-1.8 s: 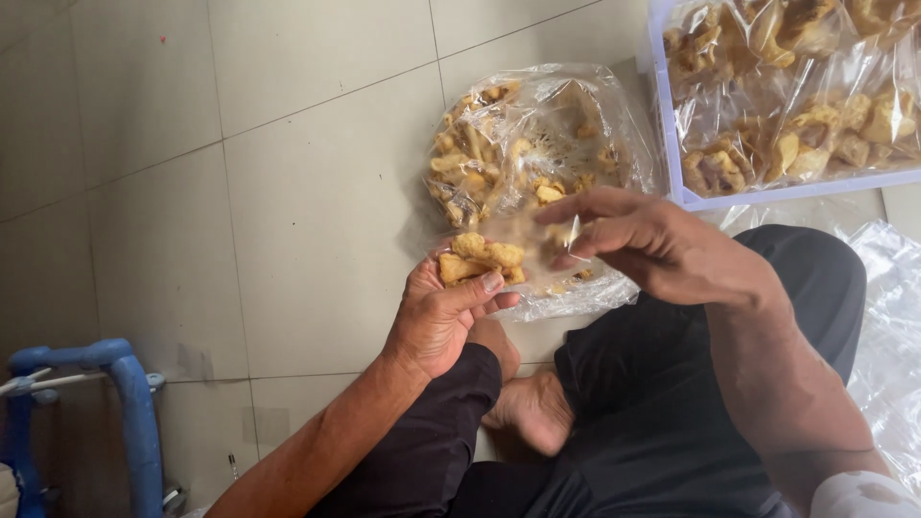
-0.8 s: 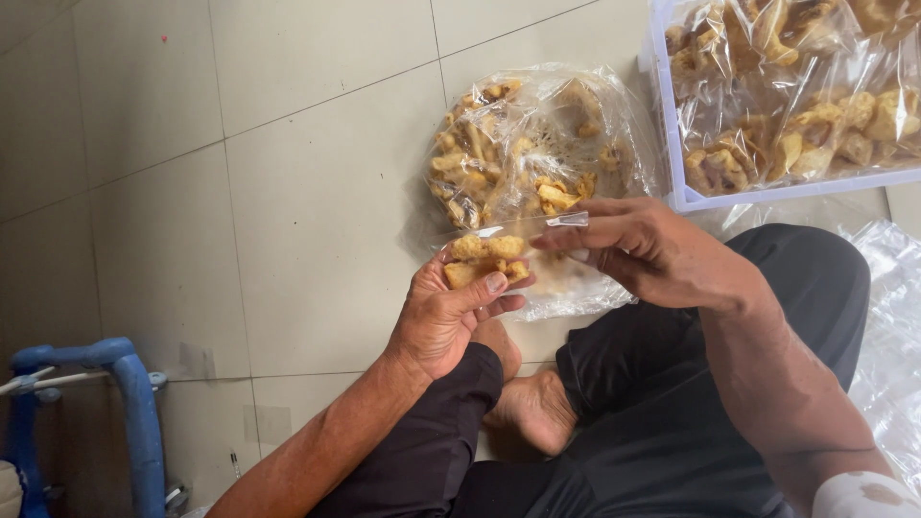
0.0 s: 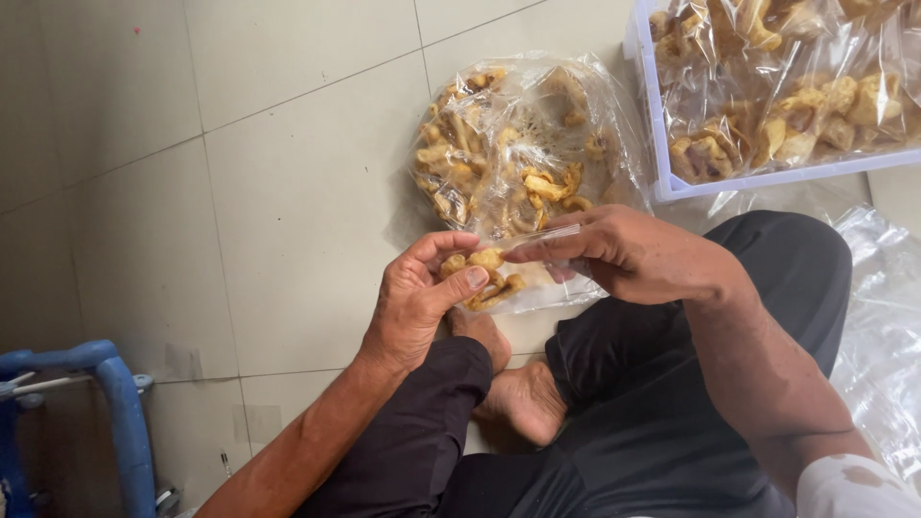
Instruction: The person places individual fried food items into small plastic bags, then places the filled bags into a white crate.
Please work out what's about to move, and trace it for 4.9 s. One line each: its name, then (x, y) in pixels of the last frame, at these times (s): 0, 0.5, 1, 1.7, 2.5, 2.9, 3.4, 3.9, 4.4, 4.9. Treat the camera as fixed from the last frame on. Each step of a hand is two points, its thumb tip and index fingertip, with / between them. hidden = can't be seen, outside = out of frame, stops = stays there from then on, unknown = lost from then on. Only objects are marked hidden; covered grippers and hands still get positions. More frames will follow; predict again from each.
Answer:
small clear bag of fried pieces: (492, 273) (459, 242) (456, 236) (459, 242) (465, 248) (472, 268) (486, 283) (477, 276) (496, 288) (486, 285)
small fried food piece: hidden hidden hidden (572, 92) (571, 117) (570, 187) (550, 233) (512, 225) (519, 265) (510, 276)
left hand: (483, 273)/(473, 245) (426, 238)/(424, 225) (421, 234)/(417, 223) (426, 239)/(424, 227) (442, 247)/(436, 231) (443, 279)/(441, 250) (452, 294)/(454, 264) (462, 282)/(457, 253) (469, 293)/(470, 263) (472, 290)/(466, 251)
right hand: (577, 257)/(510, 264) (569, 160)/(558, 153) (525, 190)/(518, 165) (571, 137)/(562, 113) (590, 116)/(581, 90) (594, 194)/(578, 159) (569, 247)/(569, 228) (530, 253)/(537, 232) (537, 272)/(538, 265) (565, 275)/(529, 277)

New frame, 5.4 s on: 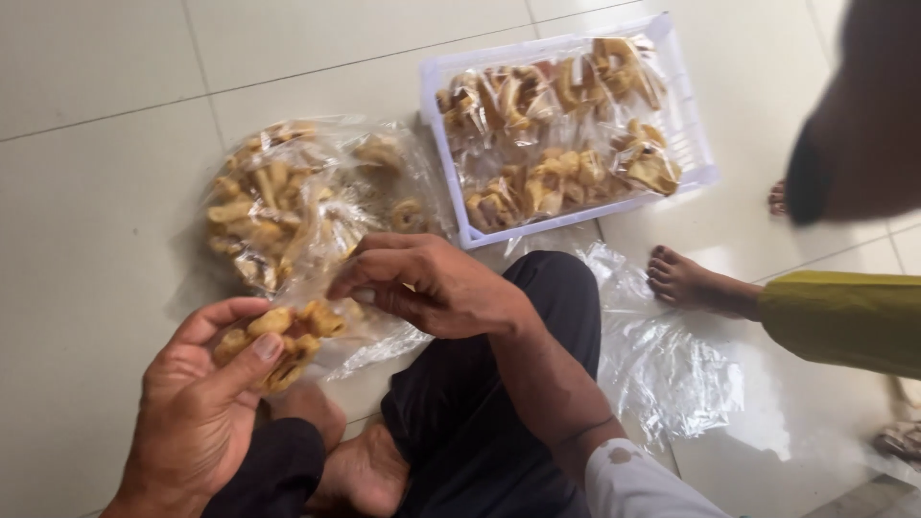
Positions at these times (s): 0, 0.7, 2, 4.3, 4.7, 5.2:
small clear bag of fried pieces: (285, 337) (358, 365) (565, 325) hidden hidden hidden
large clear bag of fried food: (322, 230) (322, 230) (322, 230) (322, 230) (394, 233) (368, 272)
left hand: (269, 344)/(265, 304) (379, 381)/(379, 317) (518, 414)/(526, 356) (496, 486)/(505, 478) (401, 333)/(431, 299) (356, 337)/(349, 341)
right hand: (365, 293)/(341, 293) (424, 362)/(388, 366) (619, 319)/(626, 313) (476, 271)/(481, 249) (446, 328)/(467, 308) (469, 345)/(475, 334)

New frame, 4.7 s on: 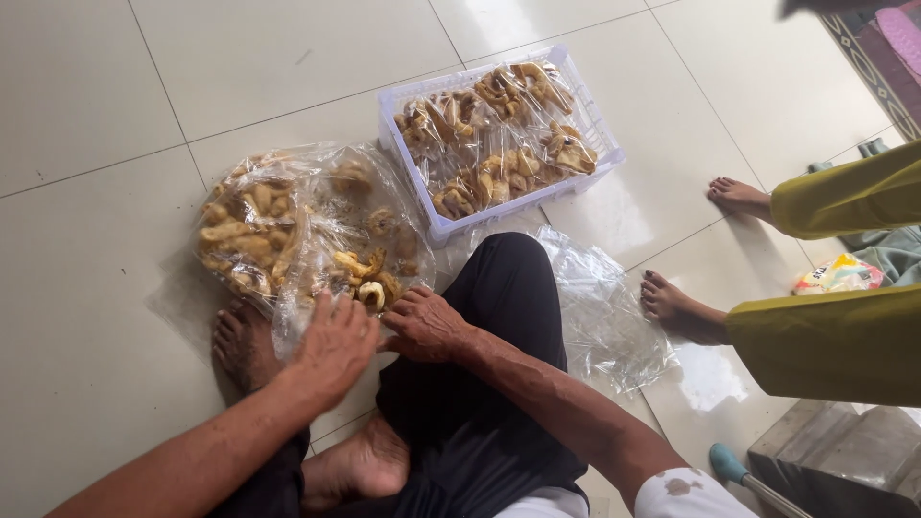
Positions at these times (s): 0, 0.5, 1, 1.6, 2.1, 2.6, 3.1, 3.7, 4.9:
large clear bag of fried food: (314, 245) (301, 272) (303, 259) (309, 256) (294, 257) (297, 259) (293, 270) (319, 258) (306, 261)
bunch of empty clear plastic bags: (604, 308) (604, 308) (604, 308) (604, 308) (604, 308) (604, 308) (597, 295) (599, 299) (609, 290)
left hand: (337, 360)/(361, 324) (290, 368)/(284, 375) (282, 348)/(273, 340) (280, 336)/(267, 341) (309, 362)/(292, 368) (316, 391)/(305, 388) (315, 399)/(309, 386) (340, 403)/(330, 392) (364, 383)/(363, 373)
right hand: (378, 344)/(396, 324) (401, 354)/(406, 343) (413, 239)/(420, 216) (400, 263)/(396, 241) (355, 306)/(354, 300) (494, 250)/(498, 239) (548, 266)/(550, 260) (544, 242)/(551, 237) (644, 244)/(644, 229)

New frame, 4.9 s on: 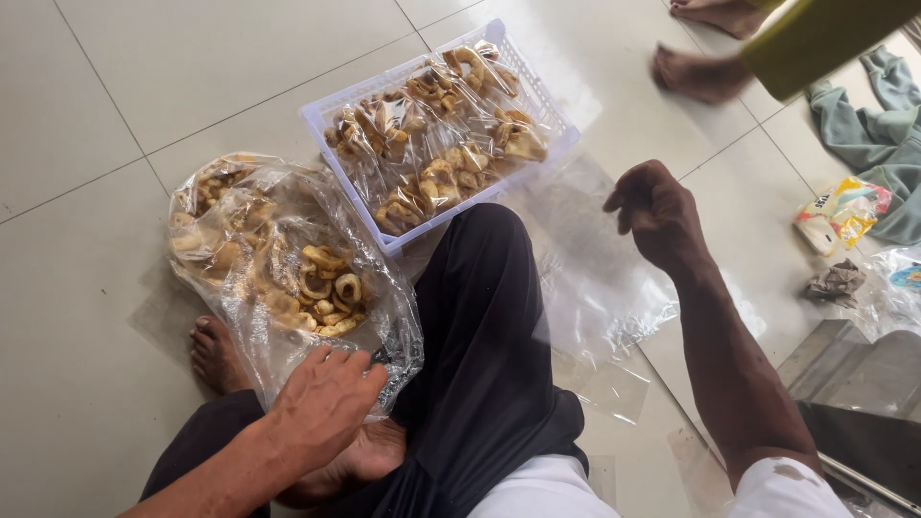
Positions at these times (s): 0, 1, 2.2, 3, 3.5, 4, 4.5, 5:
bunch of empty clear plastic bags: (597, 259) (480, 324) (477, 353) (472, 355) (466, 358) (465, 338) (460, 346) (454, 351)
left hand: (368, 395)/(365, 385) (391, 303)/(397, 307) (402, 321)/(408, 316) (404, 352)/(419, 319) (390, 329)/(406, 304) (395, 317)/(406, 266) (379, 325)/(417, 276) (381, 312)/(401, 287)
right hand: (624, 207)/(621, 192) (523, 279)/(516, 274) (516, 308)/(506, 315) (512, 308)/(501, 313) (494, 308)/(485, 304) (488, 300)/(483, 294) (479, 310)/(474, 304) (477, 324)/(469, 315)

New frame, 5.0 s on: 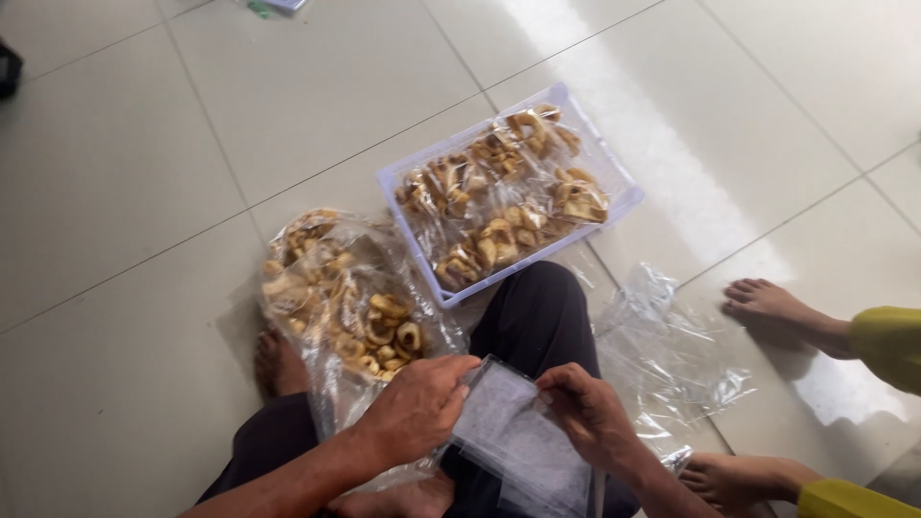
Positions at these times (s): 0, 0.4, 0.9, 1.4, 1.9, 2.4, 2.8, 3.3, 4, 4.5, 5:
bunch of empty clear plastic bags: (521, 429) (499, 444) (495, 449) (467, 442) (464, 437) (473, 440) (465, 432) (624, 362) stops
small empty clear plastic bag: hidden hidden hidden hidden hidden hidden (434, 411) (429, 414) (419, 442) (387, 445) (363, 449)
small empty clear plastic bag: hidden hidden hidden hidden hidden hidden hidden (448, 419) (431, 465) (457, 474) (406, 380)
left hand: (458, 391)/(476, 366) (437, 398)/(455, 395) (429, 403)/(442, 401) (411, 394)/(418, 393) (435, 408)/(440, 406) (441, 406)/(443, 410) (423, 383)/(423, 382) (383, 376)/(392, 375) (402, 400)/(410, 400) (372, 421)/(373, 423) (347, 437)/(346, 441)
right hand: (544, 403)/(537, 393) (523, 408)/(520, 396) (517, 413)/(513, 401) (486, 424)/(474, 391) (466, 431)/(451, 394) (491, 429)/(468, 429) (495, 444)/(494, 443) (637, 318)/(641, 314) (427, 436)/(422, 449) (438, 428)/(438, 427) (384, 372)/(384, 363)

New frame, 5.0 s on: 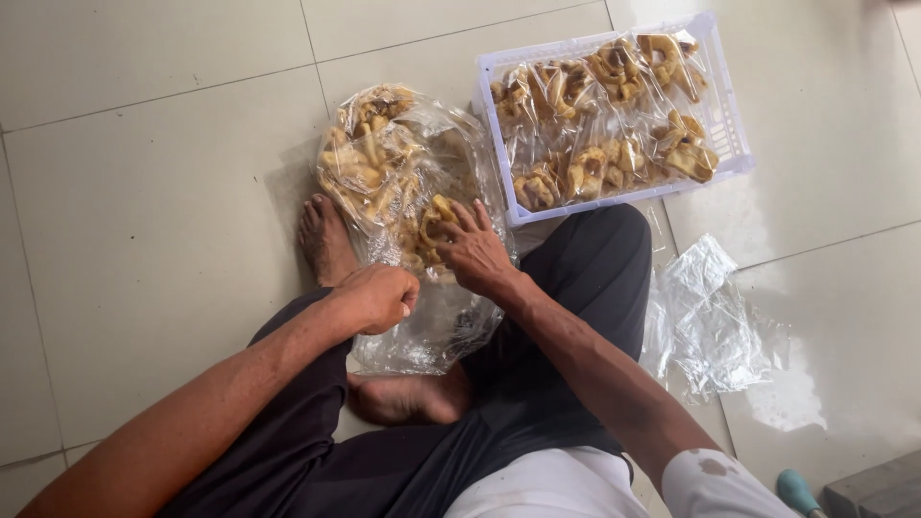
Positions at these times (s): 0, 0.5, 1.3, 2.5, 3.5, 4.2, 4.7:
small empty clear plastic bag: (417, 325) (420, 320) (432, 311) (461, 303) (472, 309) (454, 320) (440, 316)
small empty clear plastic bag: (466, 276) (658, 237) (661, 267) hidden hidden hidden hidden
left hand: (405, 310)/(404, 313) (414, 291)/(417, 296) (419, 275)/(428, 275) (440, 286)/(455, 242) (463, 295)/(480, 305) (436, 314)/(437, 318) (420, 308)/(418, 308)
right hand: (446, 263)/(449, 254) (697, 255)/(704, 252) (667, 268)/(662, 258) (469, 284)/(466, 251) (466, 315)/(494, 308) (459, 314)/(462, 310) (447, 226)/(440, 201)

